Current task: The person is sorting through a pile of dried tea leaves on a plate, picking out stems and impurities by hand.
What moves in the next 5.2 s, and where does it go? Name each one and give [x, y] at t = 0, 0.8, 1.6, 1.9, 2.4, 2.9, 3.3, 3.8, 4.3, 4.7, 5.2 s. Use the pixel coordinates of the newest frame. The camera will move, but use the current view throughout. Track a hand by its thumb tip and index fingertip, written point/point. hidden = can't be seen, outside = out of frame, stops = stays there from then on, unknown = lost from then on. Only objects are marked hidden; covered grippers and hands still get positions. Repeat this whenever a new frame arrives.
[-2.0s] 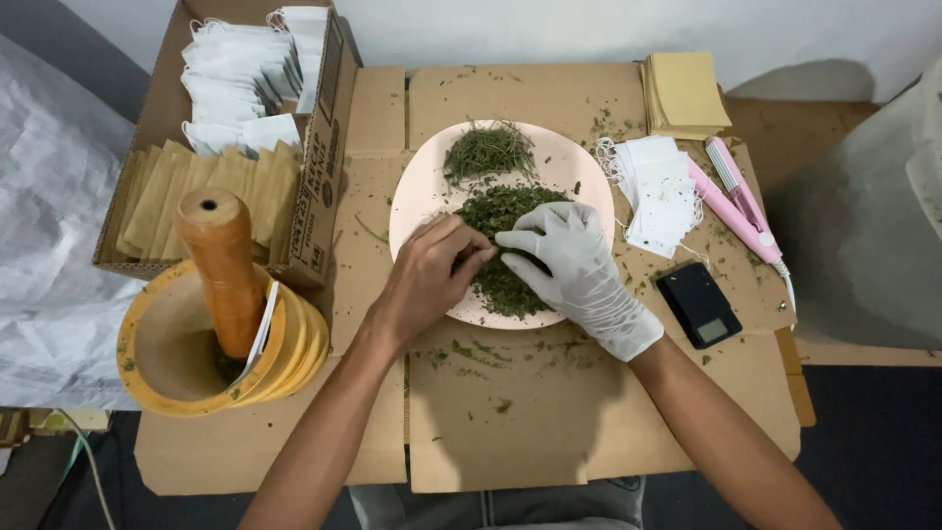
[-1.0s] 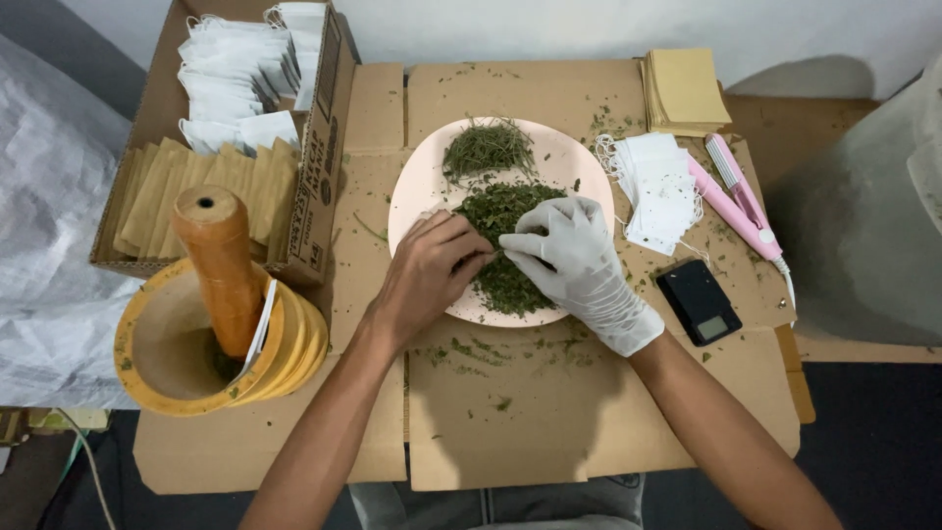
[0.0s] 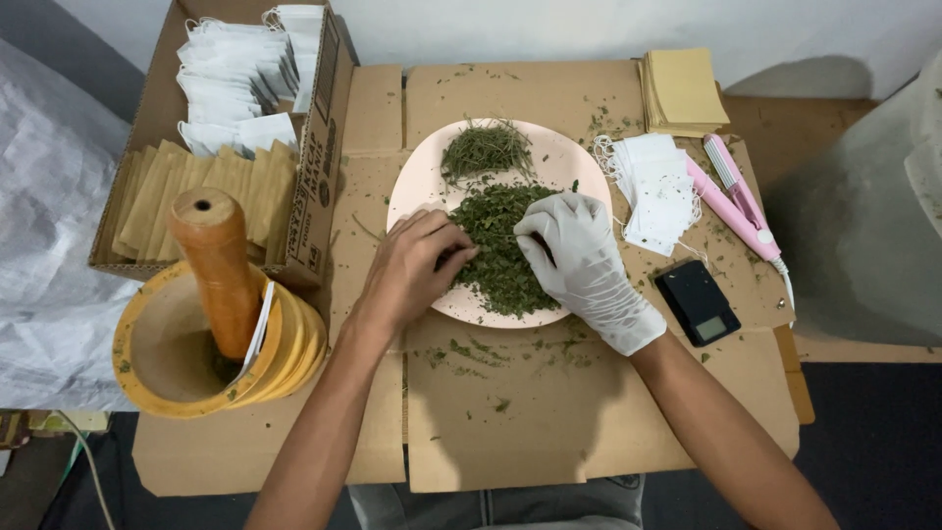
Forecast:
left hand: [471, 256]/[470, 248] [491, 244]/[490, 243] [493, 248]/[490, 247] [478, 244]/[476, 240] [481, 246]/[474, 235] [483, 253]/[481, 247] [477, 247]/[480, 246] [444, 213]/[452, 201] [439, 230]/[451, 226] [441, 255]/[442, 251] [467, 261]/[462, 247]
right hand: [517, 235]/[521, 235] [509, 241]/[514, 234] [510, 244]/[514, 242] [532, 180]/[534, 183] [492, 135]/[491, 136] [517, 240]/[512, 215] [540, 224]/[510, 204] [462, 280]/[468, 250] [483, 250]/[482, 244] [496, 231]/[486, 227] [505, 226]/[487, 218]

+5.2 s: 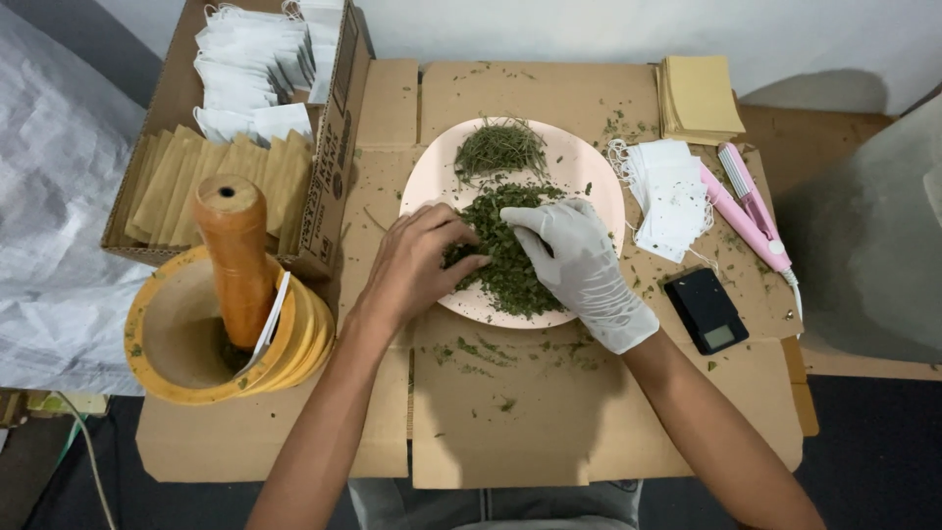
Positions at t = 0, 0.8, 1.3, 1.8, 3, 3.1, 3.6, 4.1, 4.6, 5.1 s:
left hand: [478, 259]/[474, 245] [483, 253]/[492, 247] [484, 256]/[493, 248] [480, 253]/[485, 243] [479, 243]/[482, 237] [477, 243]/[483, 238] [463, 218]/[478, 206] [477, 241]/[493, 230] [485, 245]/[488, 232] [491, 266]/[491, 238]
right hand: [519, 225]/[502, 216] [502, 242]/[490, 238] [498, 246]/[491, 243] [512, 233]/[505, 225] [525, 240]/[516, 226] [530, 240]/[518, 221] [474, 286]/[473, 252] [492, 250]/[494, 239] [534, 226]/[533, 208] [546, 252]/[540, 218]

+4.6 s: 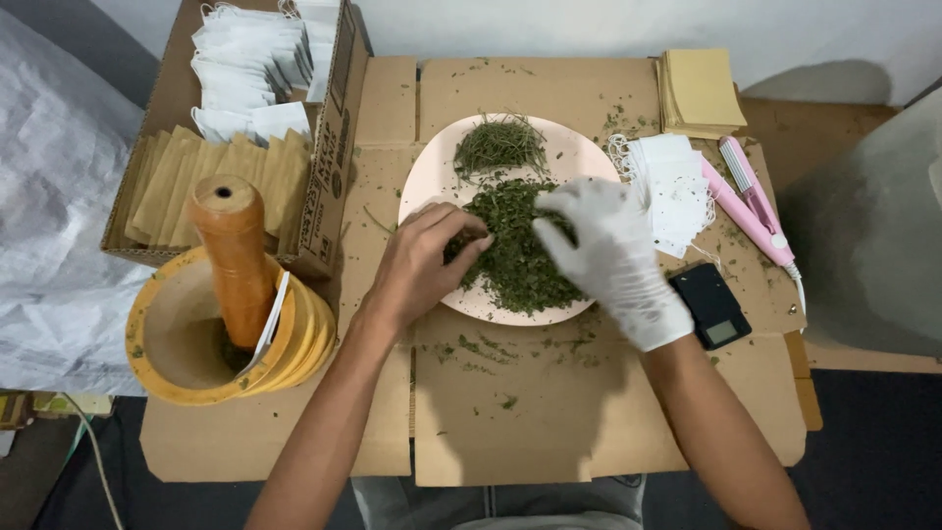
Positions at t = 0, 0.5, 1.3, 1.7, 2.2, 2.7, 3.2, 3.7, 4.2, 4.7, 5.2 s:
left hand: [485, 244]/[488, 231] [491, 265]/[491, 237] [490, 262]/[491, 237] [512, 256]/[501, 237] [489, 255]/[491, 231] [488, 242]/[482, 240] [480, 242]/[482, 230] [482, 244]/[483, 236] [477, 245]/[479, 233] [489, 252]/[491, 224] [491, 266]/[498, 228]
right hand: [534, 225]/[533, 206] [546, 251]/[540, 216] [537, 221]/[530, 207] [529, 219]/[520, 203] [530, 243]/[525, 215] [523, 237]/[518, 196] [535, 227]/[519, 211] [507, 248]/[503, 238] [505, 260]/[516, 193] [558, 293]/[575, 208] [544, 249]/[532, 215]

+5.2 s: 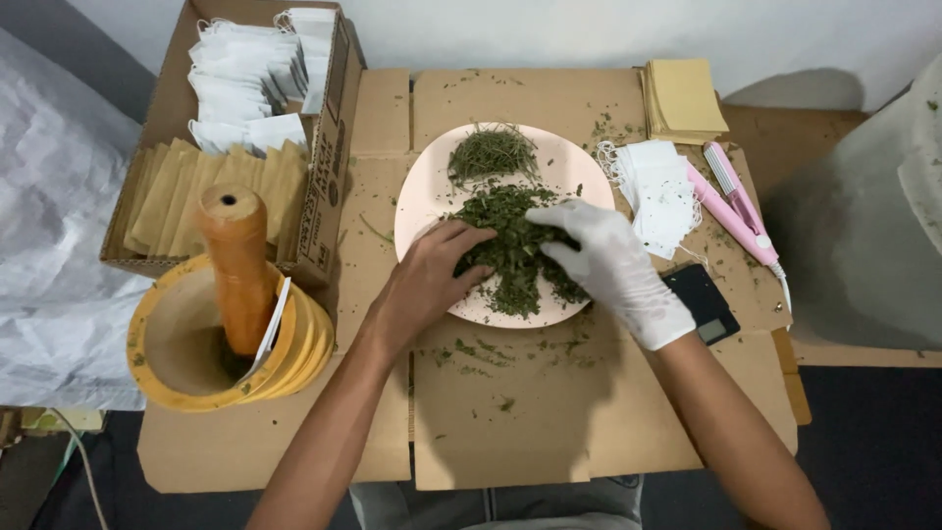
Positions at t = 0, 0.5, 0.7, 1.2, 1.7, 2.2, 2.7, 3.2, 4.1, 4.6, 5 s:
left hand: [487, 270]/[494, 234] [475, 250]/[494, 234] [474, 251]/[492, 235] [484, 250]/[492, 232] [504, 254]/[504, 232] [496, 238]/[494, 240] [483, 140]/[476, 126] [518, 283]/[512, 235] [482, 258]/[488, 241] [488, 239]/[495, 229] [451, 206]/[466, 193]
right hand: [539, 253]/[526, 220] [562, 229]/[518, 202] [566, 230]/[520, 194] [582, 233]/[583, 219] [562, 237]/[563, 237] [535, 253]/[538, 243] [541, 238]/[546, 223] [543, 248]/[531, 224] [547, 236]/[534, 212] [532, 248]/[525, 235] [485, 279]/[478, 233]

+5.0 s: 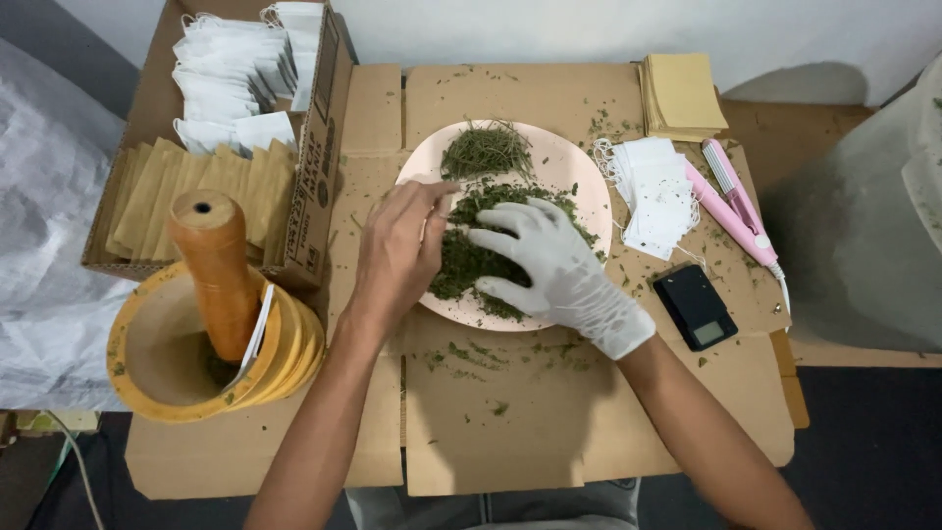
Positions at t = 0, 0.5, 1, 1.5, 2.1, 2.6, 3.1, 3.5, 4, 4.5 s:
left hand: [440, 207]/[455, 194] [431, 200]/[444, 185] [464, 226]/[468, 206] [477, 259]/[489, 236] [440, 230]/[467, 202] [443, 238]/[473, 215] [441, 238]/[472, 215] [441, 239]/[471, 217] [441, 241]/[482, 211] [487, 276]/[497, 228]
right hand: [476, 282]/[468, 235] [464, 260]/[450, 252] [538, 218]/[519, 196] [530, 249]/[502, 217] [498, 202]/[477, 191] [482, 180]/[475, 190] [478, 164]/[480, 172] [501, 152]/[477, 145] [511, 218]/[491, 206] [525, 256]/[505, 220]

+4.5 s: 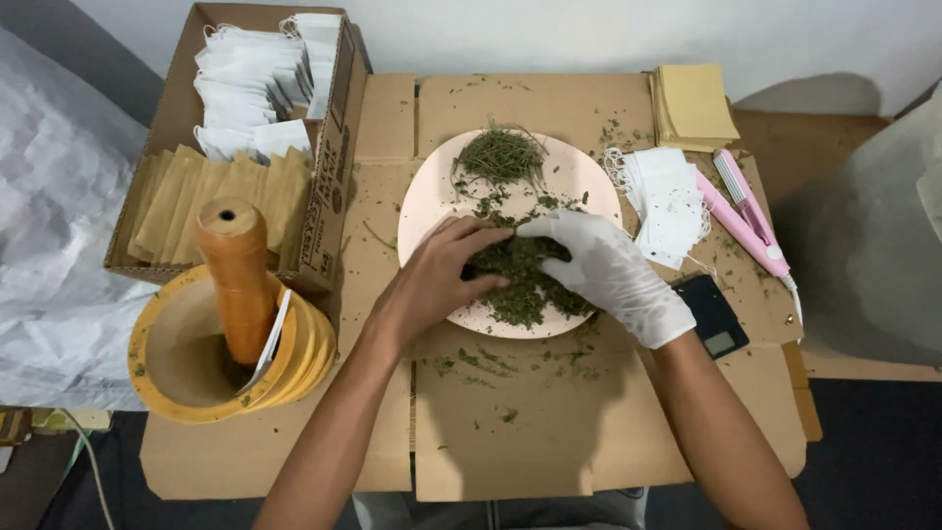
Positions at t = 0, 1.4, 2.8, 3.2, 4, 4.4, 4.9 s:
left hand: [499, 283]/[510, 236] [491, 269]/[497, 257] [506, 298]/[508, 222] [493, 270]/[508, 242] [499, 257]/[508, 245] [492, 250]/[494, 240] [474, 234]/[493, 234]
right hand: [536, 264]/[518, 228] [536, 249]/[517, 236] [569, 303]/[572, 239] [554, 251]/[530, 222] [540, 247]/[524, 218] [542, 242]/[539, 215] [568, 222]/[548, 237]

